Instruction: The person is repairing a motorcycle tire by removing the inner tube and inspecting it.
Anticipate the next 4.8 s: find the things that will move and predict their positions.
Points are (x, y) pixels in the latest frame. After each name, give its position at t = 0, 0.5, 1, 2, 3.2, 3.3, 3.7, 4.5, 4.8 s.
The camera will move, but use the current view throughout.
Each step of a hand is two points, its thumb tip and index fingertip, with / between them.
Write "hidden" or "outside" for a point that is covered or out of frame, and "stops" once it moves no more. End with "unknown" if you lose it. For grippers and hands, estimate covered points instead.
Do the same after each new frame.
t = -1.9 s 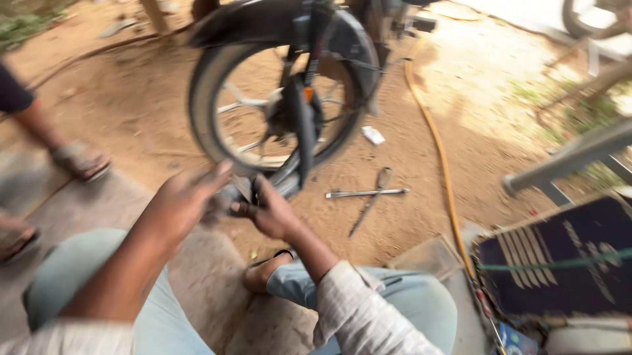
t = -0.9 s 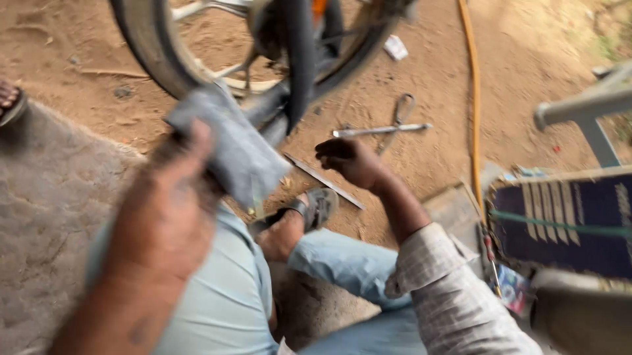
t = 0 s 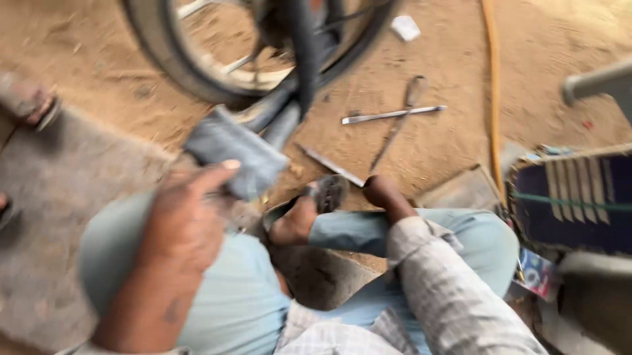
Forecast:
black rubber inner tube: (276, 113) (275, 115) (256, 112) (270, 145) (282, 125) (285, 124) (293, 122) (300, 118) (303, 117)
flat metal file: (334, 168) (334, 172) (339, 168) (375, 66) (363, 180) (359, 179) (303, 167) (304, 165) (304, 156)
left hand: (226, 168)/(222, 150) (182, 153)/(188, 145) (189, 128)/(206, 116) (200, 187)/(213, 170) (238, 199)/(235, 176) (247, 204)/(245, 181) (254, 189)/(269, 179) (277, 193)/(279, 179) (279, 191)/(275, 171)
right hand: (364, 188)/(364, 186) (360, 189)/(362, 187) (359, 172)/(360, 165) (352, 88)/(350, 69) (335, 172)/(342, 179) (326, 166)/(330, 174) (281, 169)/(288, 172) (287, 155)/(292, 157) (289, 149)/(294, 150)

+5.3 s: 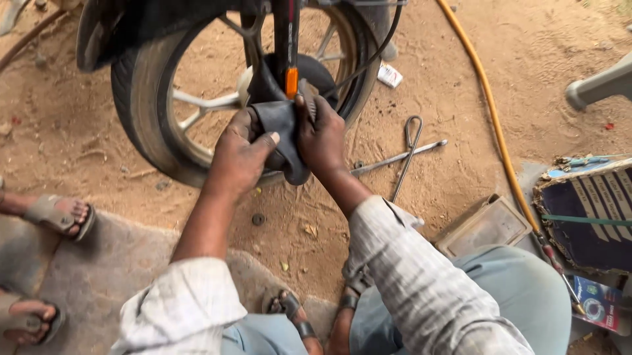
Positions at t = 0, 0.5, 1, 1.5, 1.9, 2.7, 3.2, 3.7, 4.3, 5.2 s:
black rubber inner tube: (284, 133) (285, 116) (297, 111) (285, 139) (298, 170) (284, 190) (278, 189) (267, 188) (282, 196) (277, 186)
flat metal file: (310, 106) (311, 99) (316, 93) (313, 139) (337, 217) (378, 191) (317, 250) (289, 210) (324, 268) (302, 231)
left hand: (277, 137)/(275, 119) (274, 111)/(272, 89) (283, 103)/(284, 84) (279, 158)/(281, 138) (265, 243)/(273, 229) (281, 287)/(275, 248) (280, 279)/(278, 253) (278, 279)/(276, 252) (286, 280)/(286, 259) (283, 278)/(287, 262)
right hand: (299, 101)/(304, 104) (308, 98)/(309, 81) (312, 92)/(315, 81) (302, 135)/(306, 127) (324, 183)/(317, 188) (384, 274)/(362, 262) (364, 315)/(354, 278) (328, 279)/(323, 243) (360, 326)/(353, 290) (338, 296)/(333, 260)

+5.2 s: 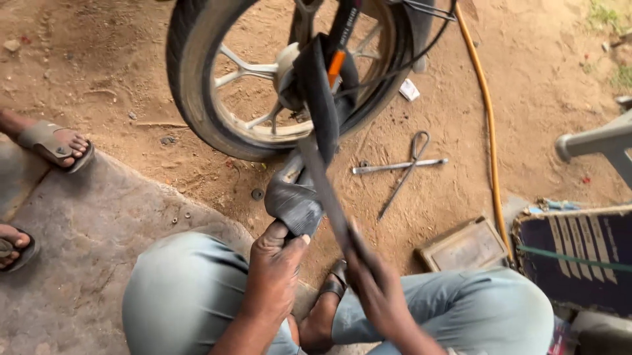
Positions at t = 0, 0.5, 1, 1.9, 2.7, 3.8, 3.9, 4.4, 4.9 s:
black rubber inner tube: (321, 148) (322, 144) (324, 143) (325, 140) (320, 132) (339, 132) (335, 134) (340, 132) (341, 132)
flat metal file: (328, 199) (320, 199) (326, 203) (311, 144) (317, 201) (320, 137) (318, 149) (327, 152) (327, 141)
left hand: (309, 235)/(316, 221) (305, 230)/(309, 210) (303, 229)/(310, 208) (303, 225)/(309, 209) (308, 230)/(315, 218) (323, 231)/(331, 221) (321, 226)/(328, 212) (319, 224)/(324, 203) (321, 227)/(325, 211)
right hand: (354, 264)/(352, 231) (350, 265)/(349, 233) (352, 267)/(350, 235) (334, 231)/(334, 198) (341, 267)/(341, 237) (339, 222)/(341, 193) (346, 231)/(346, 200) (350, 230)/(352, 197) (347, 223)/(349, 191)

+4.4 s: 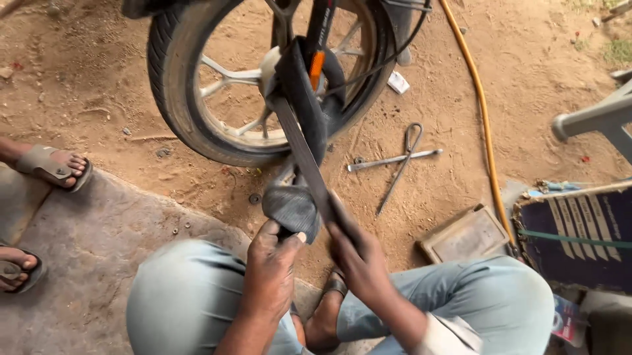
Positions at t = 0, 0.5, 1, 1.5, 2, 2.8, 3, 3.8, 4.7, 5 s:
black rubber inner tube: (315, 143) (315, 143) (285, 163) (279, 166) (309, 148) (307, 150) (306, 145) (298, 156) stops
flat metal file: (306, 163) (305, 153) (299, 148) (293, 148) (296, 150) (320, 242) (294, 150) (316, 246) (317, 225) (286, 175)
left hand: (302, 236)/(306, 215) (305, 238)/(307, 223) (302, 236)/(304, 220) (297, 235)/(302, 222) (299, 235)/(302, 220) (295, 236)/(299, 217) (294, 235)/(299, 215) (294, 235)/(296, 223) (291, 238)/(295, 222) (297, 242)/(303, 231)
right hand: (335, 238)/(335, 205) (330, 232)/(331, 199) (326, 232)/(327, 198) (320, 230)/(323, 194) (321, 228)/(323, 194) (345, 297)/(343, 263) (317, 225)/(319, 191) (343, 298)/(341, 266) (348, 289)/(346, 259) (316, 249)/(318, 215)

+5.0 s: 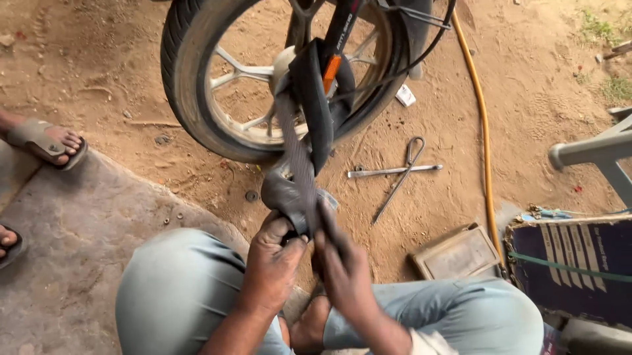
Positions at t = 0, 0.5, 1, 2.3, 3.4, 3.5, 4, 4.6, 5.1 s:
flat metal file: (299, 166) (308, 173) (316, 171) (321, 236) (318, 247) (312, 225) (321, 234) (306, 189) (308, 196)
left hand: (305, 234)/(313, 224) (310, 232)/(319, 224) (313, 231)/(321, 221) (304, 230)/(305, 217) (298, 227)/(305, 218) (299, 226)/(305, 220) (299, 224)/(303, 215) (304, 220)/(308, 211) (309, 221)/(312, 216)
right hand: (322, 244)/(326, 209) (327, 250)/(332, 215) (332, 251)/(338, 218) (349, 297)/(348, 264) (343, 279)/(344, 253) (335, 269)/(336, 241) (342, 261)/(341, 234) (327, 267)/(327, 234) (332, 261)/(335, 228)

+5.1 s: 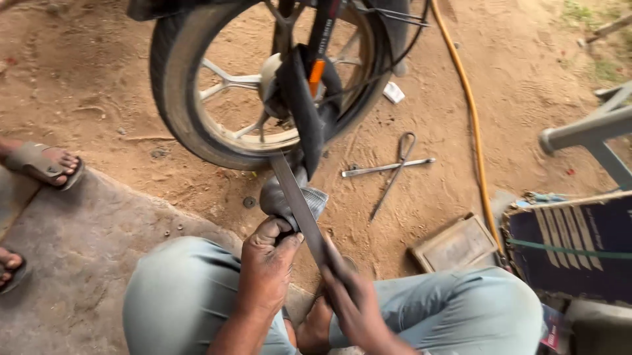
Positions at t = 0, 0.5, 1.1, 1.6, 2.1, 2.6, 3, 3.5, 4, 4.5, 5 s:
flat metal file: (299, 212) (307, 214) (297, 170) (300, 175) (299, 190) (301, 204) (319, 251) (322, 258) (307, 200) (319, 250) (323, 256)
left hand: (301, 237)/(303, 231) (299, 240)/(302, 231) (300, 246)/(305, 229) (306, 252)/(310, 238) (298, 246)/(304, 228) (301, 252)/(307, 239) (293, 250)/(298, 232) (295, 249)/(298, 229) stops
right hand: (329, 274)/(328, 241) (336, 287)/(336, 254) (319, 247)/(321, 214) (324, 251)/(326, 217) (320, 257)/(323, 223) (324, 265)/(326, 233) (343, 306)/(344, 274) (346, 304)/(344, 272) (330, 258)/(332, 224) (349, 310)/(346, 278) (349, 302)/(348, 269)

